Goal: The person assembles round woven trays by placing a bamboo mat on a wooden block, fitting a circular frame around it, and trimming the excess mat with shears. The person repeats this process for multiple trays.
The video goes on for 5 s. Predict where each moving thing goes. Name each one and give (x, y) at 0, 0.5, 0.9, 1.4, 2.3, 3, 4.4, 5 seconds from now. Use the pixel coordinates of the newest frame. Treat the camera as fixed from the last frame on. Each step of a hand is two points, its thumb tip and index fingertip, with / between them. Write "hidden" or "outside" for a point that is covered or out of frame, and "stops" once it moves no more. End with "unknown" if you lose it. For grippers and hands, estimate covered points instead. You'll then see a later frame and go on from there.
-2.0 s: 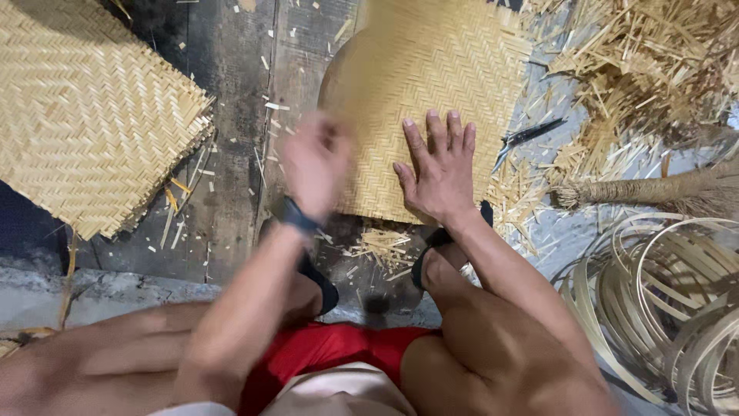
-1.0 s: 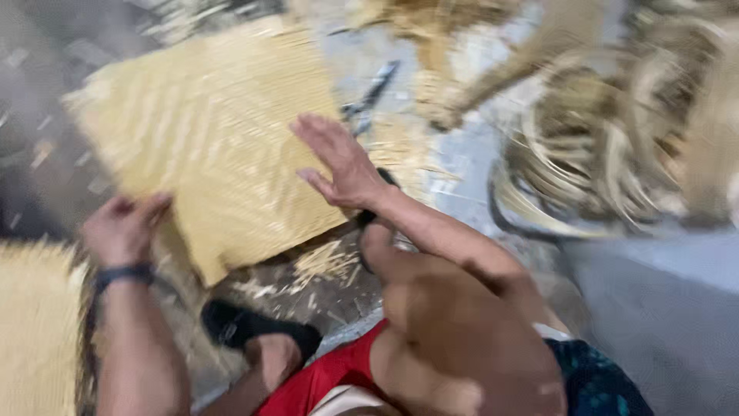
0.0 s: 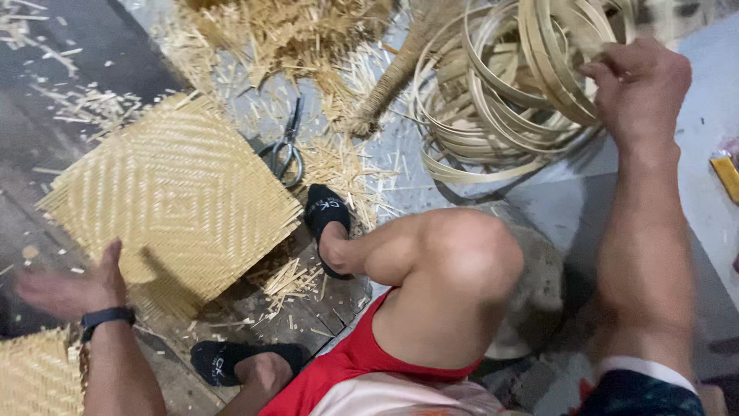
woven bamboo mat: (176, 206) (176, 206) (176, 206) (176, 206) (176, 206) (176, 206) (176, 206) (184, 182)
circular bamboo hoop: (560, 46) (138, 95) (86, 123) (110, 126) (114, 113) (190, 190) (195, 187) (210, 182)
left hand: (116, 242)/(24, 259) outside/(11, 164) outside outside outside/(17, 203) (125, 238)/(110, 232) (142, 238)/(132, 235) (162, 191)/(157, 194)
right hand: (590, 73)/(592, 60) (225, 84)/(204, 47) (226, 57)/(203, 24) (245, 74)/(227, 47) (253, 99)/(226, 124) (245, 145)/(243, 138) (253, 142)/(256, 138) (224, 259)/(188, 236)

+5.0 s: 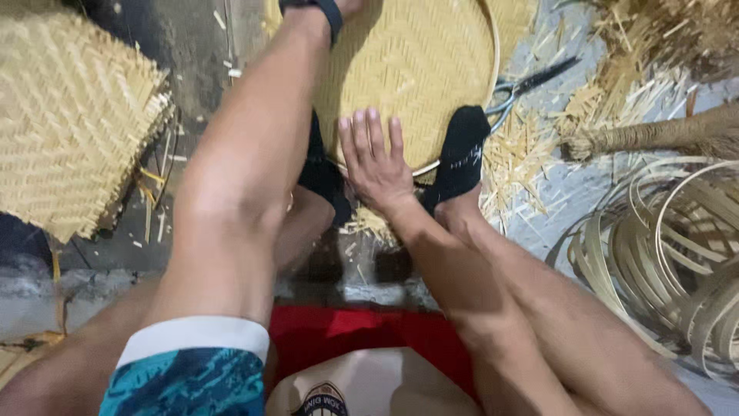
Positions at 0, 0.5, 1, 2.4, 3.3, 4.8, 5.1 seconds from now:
woven bamboo mat: (404, 75) (401, 59) (401, 64) (403, 91) (395, 75) (411, 100) (414, 101)
circular bamboo hoop: (402, 72) (388, 69) (389, 73) (389, 63) (374, 63) (385, 106) (385, 105)
left hand: (345, 21)/(336, 16) outside outside outside (241, 16)/(275, 21) (351, 121)/(335, 61) (352, 114)/(334, 50)
right hand: (343, 159)/(344, 119) outside outside/(456, 29) (341, 165)/(345, 115) (503, 32)/(470, 41) (518, 91)/(519, 86) (463, 98)/(477, 114)

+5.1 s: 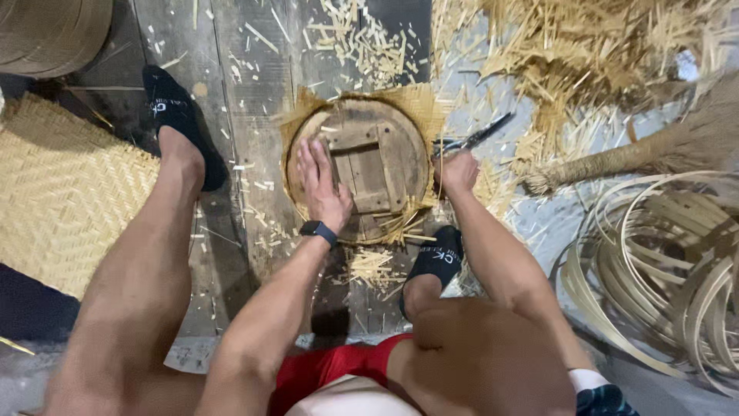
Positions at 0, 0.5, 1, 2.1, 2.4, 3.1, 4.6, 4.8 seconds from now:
metal shears: (468, 142) (485, 220) (453, 180) (453, 149) (436, 133) (449, 145) (422, 127) (439, 133)
left hand: (336, 181)/(311, 137) (406, 174)/(374, 133) (412, 183)/(386, 135) (384, 222)/(401, 164) (368, 220)/(396, 172) (405, 211)/(377, 157) (400, 184)/(353, 139) (394, 207)/(374, 150)
right hand: (430, 155)/(447, 166) (471, 226)/(485, 227) (449, 194)/(466, 193) (474, 157)/(484, 142) (470, 148)/(470, 146) (459, 162)/(475, 162) (451, 137)/(458, 129) (470, 144)/(475, 130)

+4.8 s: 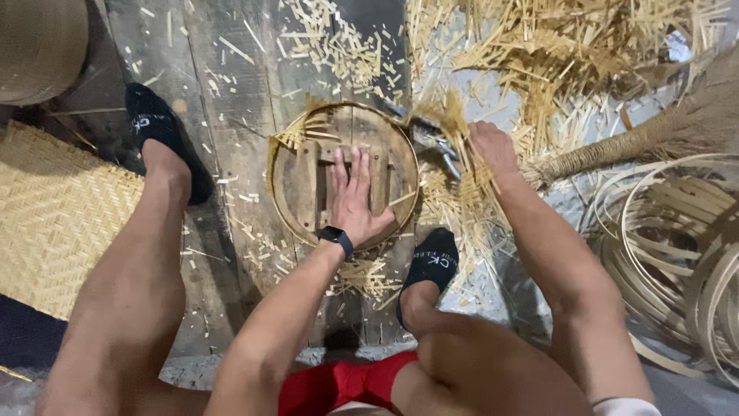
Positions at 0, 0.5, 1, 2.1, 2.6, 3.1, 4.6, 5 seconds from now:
woven bamboo mat: (343, 173) (346, 178) (342, 180) (341, 184) (342, 188) (340, 193) hidden hidden
circular bamboo hoop: (343, 176) (346, 180) (343, 182) (341, 184) (342, 188) (340, 193) (331, 207) (329, 209)
round wooden block: (343, 177) (346, 181) (343, 183) (341, 185) (342, 189) (340, 194) (331, 209) (332, 211)
metal shears: (430, 133) (412, 135) (413, 136) (425, 142) (409, 136) (412, 140) (560, 121) (496, 167)
left hand: (388, 210)/(361, 152) (386, 218)/(369, 156) (368, 232)/(370, 167) (378, 232)/(357, 176) (360, 247)/(362, 190) (339, 253)/(364, 202) (343, 188)/(325, 182) (368, 141)/(355, 135)
right hand: (462, 142)/(465, 127) (456, 161)/(458, 141) (435, 146)/(447, 133) (457, 157)/(458, 138) (433, 146)/(445, 131) (421, 153)/(441, 142) (545, 114)/(551, 128) (431, 182)/(438, 177)

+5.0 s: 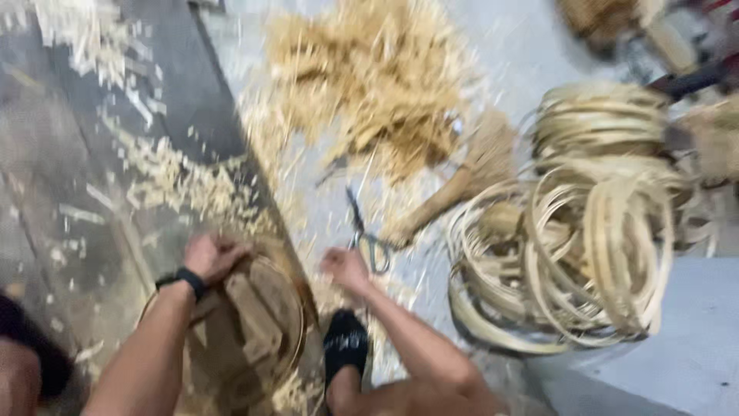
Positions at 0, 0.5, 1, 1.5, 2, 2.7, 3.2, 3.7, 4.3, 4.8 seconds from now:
woven bamboo mat: hidden hidden hidden hidden hidden hidden (189, 281) (141, 277) (69, 154) outside
circular bamboo hoop: (225, 326) (223, 326) (223, 329) (222, 328) (232, 304) (231, 303) (194, 281) (140, 278) (67, 153) outside
round wooden block: (229, 327) (224, 325) (225, 330) (222, 327) (232, 302) (231, 300) (222, 282) (305, 331) (315, 310) (231, 273)
left hand: (247, 248)/(234, 247) (256, 249)/(240, 249) (246, 249)/(239, 244) (168, 279)/(163, 281) (186, 345)/(182, 348) (223, 362)/(215, 364) (201, 341)/(169, 339) (46, 333)/(62, 317) (92, 238)/(100, 243) outside
right hand: (315, 264)/(321, 258) (289, 285)/(294, 284) (293, 287)/(297, 286) (297, 299)/(301, 299) (301, 287)/(306, 289) (303, 301)/(309, 300) (231, 297)/(242, 264) (336, 291)/(314, 293) (341, 275)/(319, 277) (298, 271)/(285, 255)

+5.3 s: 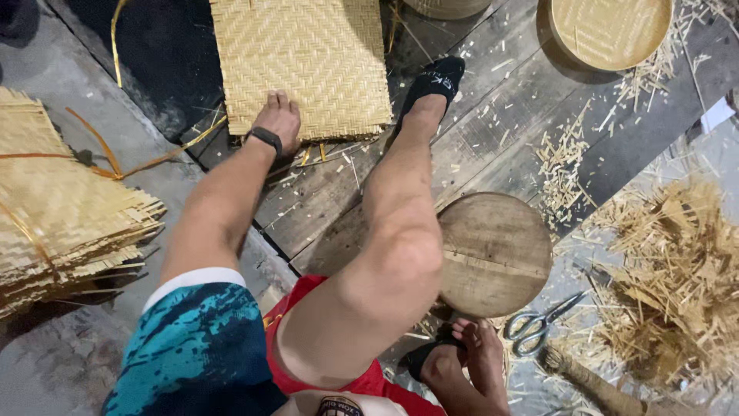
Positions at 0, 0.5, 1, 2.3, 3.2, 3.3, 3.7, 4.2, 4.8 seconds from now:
woven bamboo mat: (303, 55) (308, 31) hidden (491, 255) (487, 262) (485, 265) (486, 265) (486, 267) (488, 258)
left hand: (296, 138)/(290, 99) (293, 82)/(291, 95) unknown
right hand: (486, 319)/(471, 313) (482, 315)/(475, 309) (493, 325)/(483, 313) (470, 289)/(499, 274) (459, 290)/(486, 270) (460, 289)/(486, 270) (462, 287)/(489, 266) (466, 287)/(491, 265) (455, 289)/(482, 267)

